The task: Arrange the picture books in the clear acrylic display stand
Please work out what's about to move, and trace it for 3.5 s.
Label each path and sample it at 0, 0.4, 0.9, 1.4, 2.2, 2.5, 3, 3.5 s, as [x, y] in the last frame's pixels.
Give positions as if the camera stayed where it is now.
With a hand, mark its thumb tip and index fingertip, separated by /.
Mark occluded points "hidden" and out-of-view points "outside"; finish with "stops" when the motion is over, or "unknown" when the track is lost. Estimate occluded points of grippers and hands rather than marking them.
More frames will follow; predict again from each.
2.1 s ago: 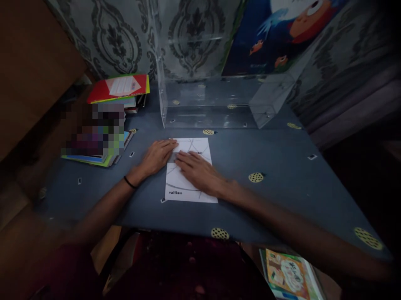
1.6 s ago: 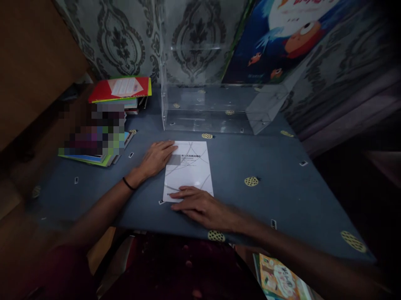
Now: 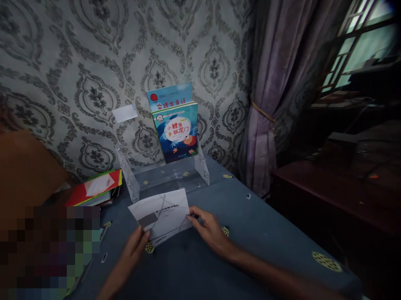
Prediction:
white booklet: [162, 217] [170, 174] [184, 146] [186, 152] [184, 150] [183, 151] [184, 150] [190, 158]
right hand: [187, 214]/[183, 219] [188, 180]/[189, 184] [199, 149]/[200, 151] [200, 151]/[198, 152] [199, 149]/[196, 150] [199, 150]/[194, 150] [198, 152]/[195, 154] [197, 159]/[198, 162]

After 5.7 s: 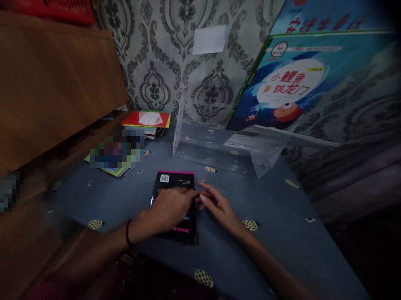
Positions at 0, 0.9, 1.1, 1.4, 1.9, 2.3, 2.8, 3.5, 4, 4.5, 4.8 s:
magenta and black picture book: hidden [192, 202] [191, 203] [189, 198] [193, 200] [196, 202] [197, 203] [207, 207] [210, 209] [196, 206] [193, 205]
right hand: [202, 195]/[195, 183] [167, 228]/[157, 221] [157, 231]/[149, 216] [161, 210]/[156, 199] [166, 196]/[164, 186] [167, 196]/[169, 182] [196, 206]/[196, 187] [236, 198]/[223, 186] [234, 198]/[221, 188] [218, 209]/[214, 193] [218, 209]/[213, 195]

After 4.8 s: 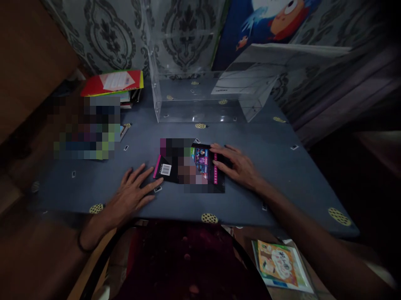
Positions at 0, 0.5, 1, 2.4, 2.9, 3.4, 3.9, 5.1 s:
magenta and black picture book: [189, 165] [191, 163] [190, 165] [192, 165] [192, 163] [190, 162] [189, 154] [189, 162]
left hand: [153, 194]/[163, 181] [155, 179]/[162, 167] [174, 156]/[170, 142] [177, 176]/[176, 154] [182, 176]/[179, 158] [175, 150]/[167, 141] [186, 139]/[180, 131] [175, 191]/[178, 177]
right hand: [214, 162]/[207, 151] [216, 164]/[211, 155] [203, 169]/[193, 161] [194, 150]/[189, 139] [194, 150]/[189, 140] [195, 148]/[189, 138] [201, 142]/[199, 127] [157, 183]/[147, 172]

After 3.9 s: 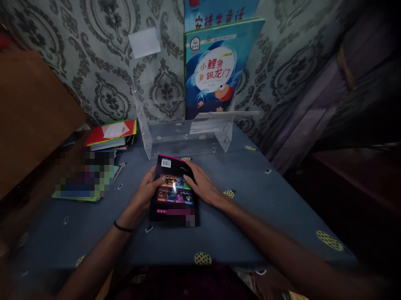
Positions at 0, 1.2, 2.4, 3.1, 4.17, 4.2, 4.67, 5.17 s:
magenta and black picture book: [175, 188] [175, 196] [181, 196] [179, 194] [177, 196] [177, 197] [176, 196] [186, 171]
left hand: [169, 176]/[165, 168] [166, 228]/[168, 212] [168, 196]/[166, 180] [208, 215]/[214, 200] [173, 225]/[179, 209] [173, 224]/[179, 208] [165, 214]/[178, 206] [158, 175]/[167, 172]
right hand: [184, 176]/[183, 162] [145, 221]/[137, 210] [189, 167]/[181, 167] [202, 163]/[189, 168] [172, 199]/[164, 186] [174, 195]/[167, 183] [183, 188]/[177, 179] [214, 157]/[191, 170]

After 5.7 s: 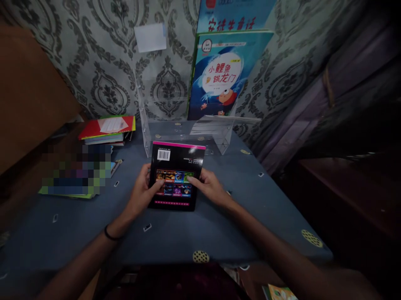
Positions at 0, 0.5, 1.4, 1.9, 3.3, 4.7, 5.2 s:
magenta and black picture book: [176, 176] [187, 163] [182, 190] [181, 191] [213, 162] [222, 110] [218, 113]
left hand: [165, 178]/[159, 168] [162, 168]/[162, 162] [165, 190]/[170, 183] [167, 178]/[166, 168] [195, 156]/[195, 154] [201, 109]/[203, 109] [199, 112]/[199, 113]
right hand: [186, 177]/[182, 174] [192, 171]/[185, 166] [180, 176]/[183, 164] [181, 184]/[184, 169] [235, 163]/[225, 164] [239, 109]/[235, 105] [237, 113]/[234, 110]

